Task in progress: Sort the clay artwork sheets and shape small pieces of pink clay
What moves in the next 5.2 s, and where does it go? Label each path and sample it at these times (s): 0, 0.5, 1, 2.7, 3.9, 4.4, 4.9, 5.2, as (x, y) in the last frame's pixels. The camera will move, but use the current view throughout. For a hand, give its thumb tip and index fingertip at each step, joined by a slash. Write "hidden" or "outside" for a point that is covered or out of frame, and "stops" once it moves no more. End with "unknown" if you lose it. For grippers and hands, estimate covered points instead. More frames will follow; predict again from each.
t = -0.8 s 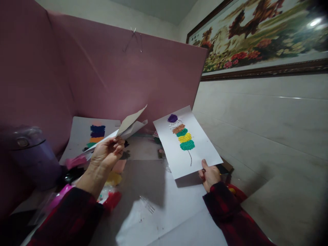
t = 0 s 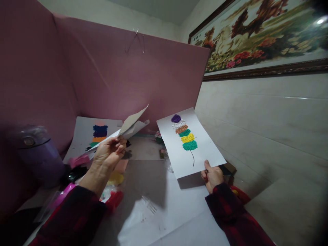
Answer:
yellow-topped clay artwork sheet: (123, 135) (122, 135) (122, 130) (105, 143) (120, 157) (120, 158) (150, 126) (168, 120)
orange-topped clay artwork sheet: (132, 121) (130, 120) (125, 118) (134, 124) (155, 155) (154, 156) (185, 138) (202, 134)
left hand: (120, 142)/(114, 138) (118, 141)/(111, 138) (115, 138)/(105, 138) (126, 138)/(122, 140) (149, 167)/(151, 187) (153, 178)/(149, 198) (154, 189)/(156, 193) (134, 159)/(135, 161)

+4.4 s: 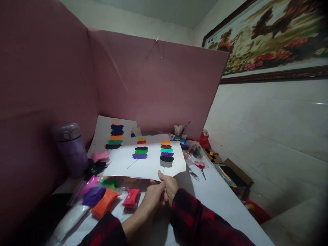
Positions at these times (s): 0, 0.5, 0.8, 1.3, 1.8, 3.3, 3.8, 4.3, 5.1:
yellow-topped clay artwork sheet: (136, 156) (166, 128) (184, 123) (187, 122) (185, 121) (182, 123) (188, 120) (194, 119) (190, 120)
orange-topped clay artwork sheet: (168, 158) (202, 142) (221, 139) (223, 139) (223, 139) (222, 138) (226, 139) (231, 141) (227, 140)
pink-topped clay artwork sheet: hidden (137, 140) (137, 140) (137, 140) (137, 140) (143, 133) (152, 125) (156, 152) (157, 155)
left hand: (168, 179)/(165, 198) (168, 190)/(171, 194) (149, 158)/(150, 161) (158, 155)/(155, 150) (157, 155)/(155, 151) (150, 132)/(150, 133) (156, 123)/(155, 127) (169, 173)/(167, 176) (166, 174)/(165, 180)
right hand: (158, 169)/(156, 175) (186, 156)/(186, 152) (202, 152)/(202, 147) (205, 151)/(205, 145) (205, 151)/(203, 144) (203, 152)/(201, 146) (207, 151)/(206, 145) (211, 150)/(211, 143) (209, 152)/(208, 144)

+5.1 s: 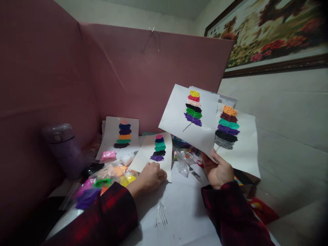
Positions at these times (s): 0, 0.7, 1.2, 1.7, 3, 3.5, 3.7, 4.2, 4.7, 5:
yellow-topped clay artwork sheet: (190, 118) (191, 117) (190, 118) (189, 119) (196, 117) (182, 122) (169, 129) (139, 135) (129, 143) (130, 144)
orange-topped clay artwork sheet: (232, 138) (231, 138) (231, 138) (231, 139) (235, 140) (227, 139) (210, 140) (164, 136) (148, 142) (154, 144)
pink-topped clay artwork sheet: (156, 154) (156, 153) (157, 154) (159, 151) (156, 140) (109, 86) (90, 75) (65, 55) (54, 46) (65, 49)
left hand: (165, 175)/(164, 181) (135, 149)/(139, 140) (142, 160)/(136, 158) (145, 157)/(145, 153) (143, 152)/(143, 145) (101, 124)/(98, 117) (86, 118)/(80, 112) (68, 114)/(58, 104) (63, 112)/(51, 104) (69, 112)/(59, 106)
right hand: (211, 151)/(210, 142) (211, 151)/(211, 143) (211, 151)/(210, 142) (210, 151)/(210, 143) (213, 151)/(213, 144) (204, 152)/(203, 146) (194, 154)/(194, 150) (161, 150)/(163, 146) (151, 150)/(150, 150) (166, 158)/(161, 161)

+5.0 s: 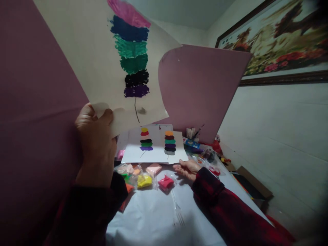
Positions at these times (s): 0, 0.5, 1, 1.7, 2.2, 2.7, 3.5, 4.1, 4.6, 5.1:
pink-topped clay artwork sheet: (122, 63) (198, 160) (190, 203) (186, 204) (186, 207) (187, 209) (186, 193) stops
left hand: (115, 113)/(110, 107) (176, 169)/(175, 160) (180, 182)/(178, 181) (175, 185)/(171, 184) (175, 186)/(171, 186) (177, 188)/(175, 190) (165, 182)/(164, 177) (171, 187)/(169, 196) (167, 188)/(170, 194) (166, 191)/(170, 195)
right hand: (180, 161)/(175, 163) (216, 158)/(207, 162) (196, 187)/(190, 178) (197, 188)/(190, 180) (196, 188)/(189, 178) (195, 192)/(189, 186) (200, 160)/(198, 163) (183, 158)/(185, 158) (186, 156)/(186, 154) (166, 156)/(168, 156)

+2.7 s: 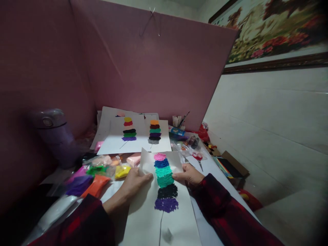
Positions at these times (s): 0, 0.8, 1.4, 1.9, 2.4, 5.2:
yellow-topped clay artwork sheet: (127, 135) (127, 135) (127, 135) (127, 135) (127, 135) (146, 131)
pink-topped clay artwork sheet: (164, 194) (164, 174) stops
left hand: (154, 175)/(152, 178) (143, 170)/(143, 166) (150, 175)/(147, 184) (146, 176)/(149, 182) (145, 179)/(149, 182) (136, 157)/(135, 178)
right hand: (173, 177)/(169, 172) (180, 146)/(178, 150) (166, 146)/(168, 146) (169, 144)/(169, 142) (147, 145)/(150, 145) (163, 141)/(166, 138)

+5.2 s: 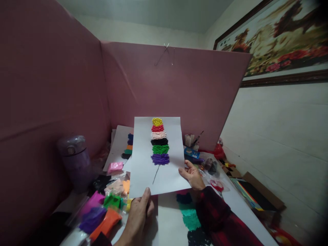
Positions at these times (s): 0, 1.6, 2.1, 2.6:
yellow-topped clay artwork sheet: (158, 153) hidden (200, 123) (202, 121)
left hand: (150, 188)/(148, 215) (160, 196)/(153, 204) unknown

